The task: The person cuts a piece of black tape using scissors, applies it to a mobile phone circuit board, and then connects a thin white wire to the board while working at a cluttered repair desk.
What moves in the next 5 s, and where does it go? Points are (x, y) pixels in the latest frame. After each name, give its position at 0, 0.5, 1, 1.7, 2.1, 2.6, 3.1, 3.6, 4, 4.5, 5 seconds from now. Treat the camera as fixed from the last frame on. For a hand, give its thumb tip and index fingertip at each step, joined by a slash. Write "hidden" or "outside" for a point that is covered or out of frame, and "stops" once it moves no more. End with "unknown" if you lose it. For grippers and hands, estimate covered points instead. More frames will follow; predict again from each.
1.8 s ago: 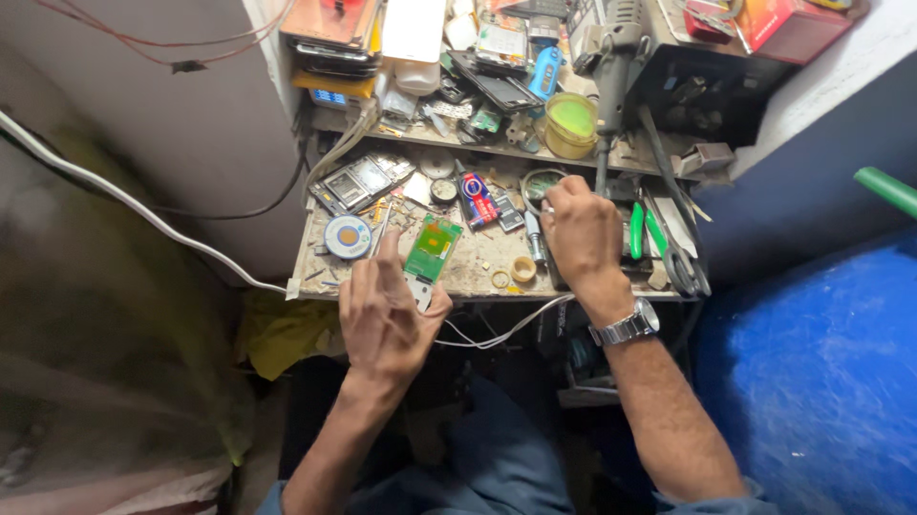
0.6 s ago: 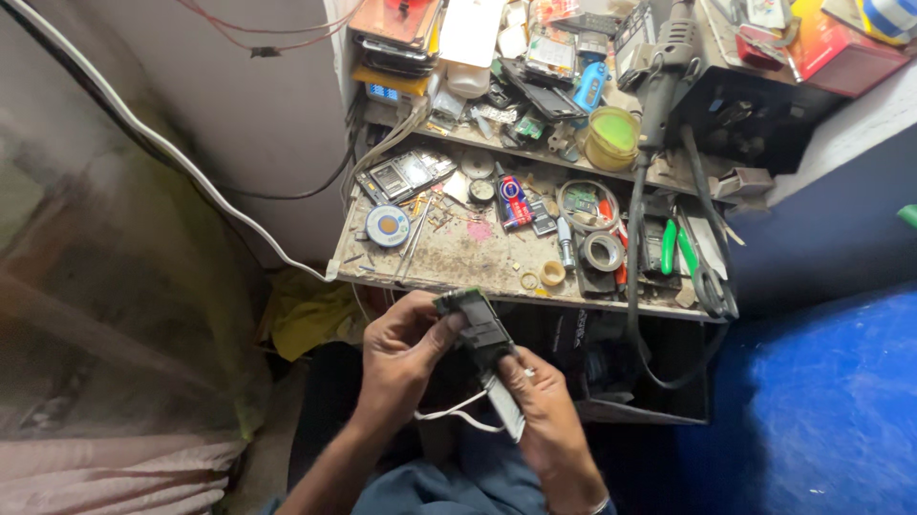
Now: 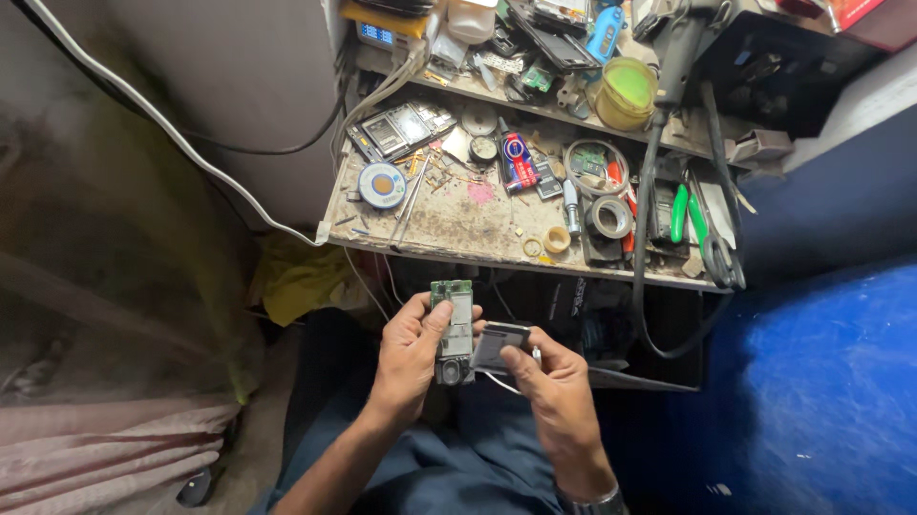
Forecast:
green phone circuit board: (453, 332) (455, 350) (460, 345) (457, 335) (454, 338) (455, 340) (448, 342) (449, 342) (453, 356) (452, 360) (447, 370)
black phone battery: (500, 348) (502, 348) (480, 359) (467, 359) (466, 364) (462, 364) (454, 368) (454, 368) (464, 378) (462, 384) hidden
thin white charging cable: (504, 385) (526, 371) (506, 392) (499, 384) (502, 381) (508, 379) (489, 409) (487, 413) (485, 395) (481, 403) (492, 409)
left hand: (445, 305)/(459, 302) (436, 332)/(464, 313) (443, 342)/(472, 317) (438, 351)/(473, 321) (436, 356)/(473, 324) (452, 364)/(471, 326) (448, 362)/(467, 333) (450, 362)/(468, 336) (455, 369)/(469, 360) (458, 372)/(469, 367) (455, 377)/(462, 354)
right hand: (507, 355)/(499, 343) (510, 350)/(510, 341) (499, 358)/(495, 341) (480, 363)/(480, 350) (481, 365)/(479, 349) (474, 365)/(479, 350) (458, 396)/(465, 336) (454, 398)/(464, 335) (457, 411)/(451, 329) (458, 411)/(450, 336) (455, 415)/(479, 336)

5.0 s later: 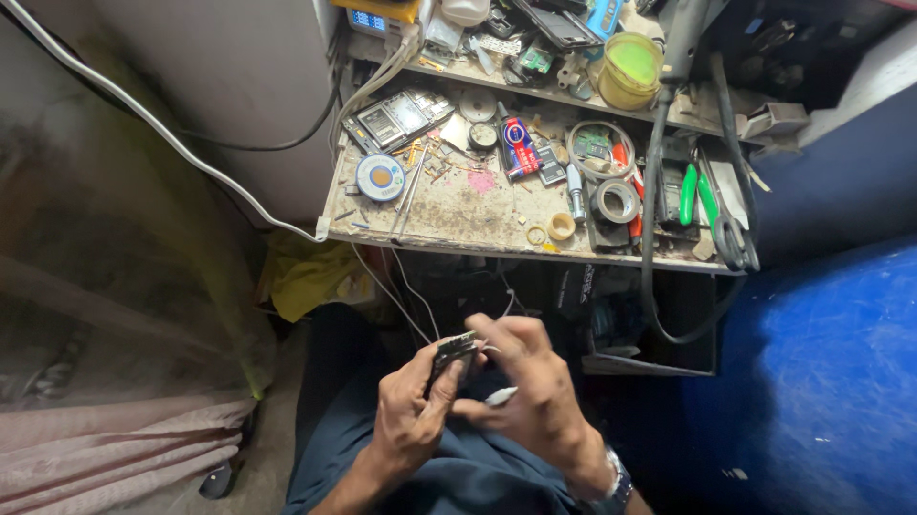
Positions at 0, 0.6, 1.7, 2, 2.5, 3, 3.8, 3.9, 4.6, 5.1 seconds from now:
green phone circuit board: (451, 358) (419, 371) (461, 351) (463, 350) (457, 353) (443, 334) (420, 268) (419, 270) stops
thin white charging cable: (499, 396) (509, 393) (512, 379) (510, 382) (508, 383) (490, 401) (448, 356) (447, 358) (446, 348) (446, 347)
left hand: (460, 365)/(467, 341) (455, 427)/(488, 388) (454, 368)/(455, 350) (457, 356)/(463, 339) (451, 360)/(457, 351) (436, 335)/(442, 334) (405, 264)/(411, 268) (403, 264)/(409, 267) (400, 266)/(405, 273) (396, 266)/(402, 273)
right hand: (461, 402)/(484, 322) (495, 399)/(482, 412) (485, 385)/(482, 388) (484, 387)/(481, 388) (481, 388)/(477, 390) (496, 368)/(481, 352) (471, 341)/(473, 323) (473, 340)/(473, 324) (472, 331)/(482, 322) (462, 333)/(465, 328)

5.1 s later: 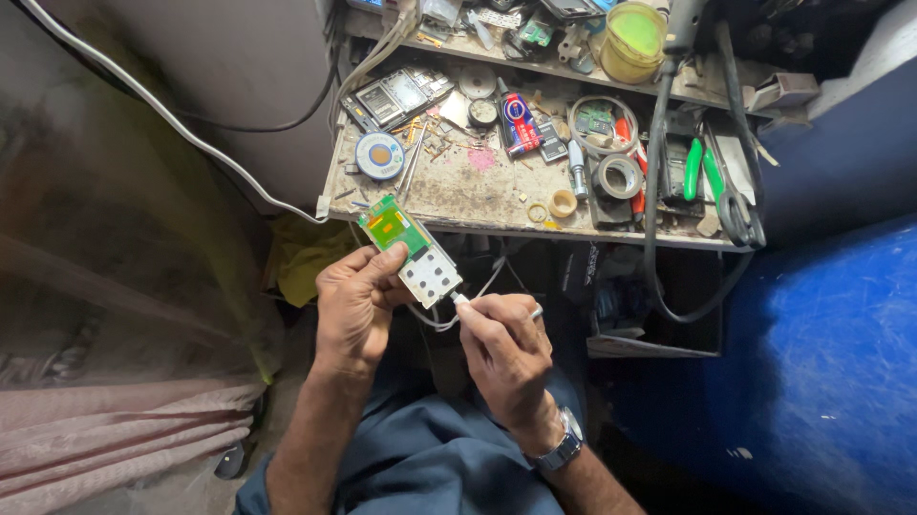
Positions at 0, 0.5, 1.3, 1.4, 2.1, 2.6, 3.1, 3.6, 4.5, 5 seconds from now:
green phone circuit board: (411, 252) (409, 252) (423, 246) (432, 240) (496, 204) (494, 197) stops
thin white charging cable: (444, 325) (450, 309) (448, 319) (451, 318) (479, 291) (475, 286) stops
left hand: (395, 247)/(401, 254) (395, 249)/(399, 254) (415, 243)/(420, 243) (424, 238)/(429, 236) (492, 204)/(499, 194) (490, 199)/(495, 194) stops
right hand: (460, 311)/(462, 305) (462, 312)/(458, 302) (462, 305)/(467, 296) (464, 313)/(484, 296) (552, 343)/(559, 339) stops

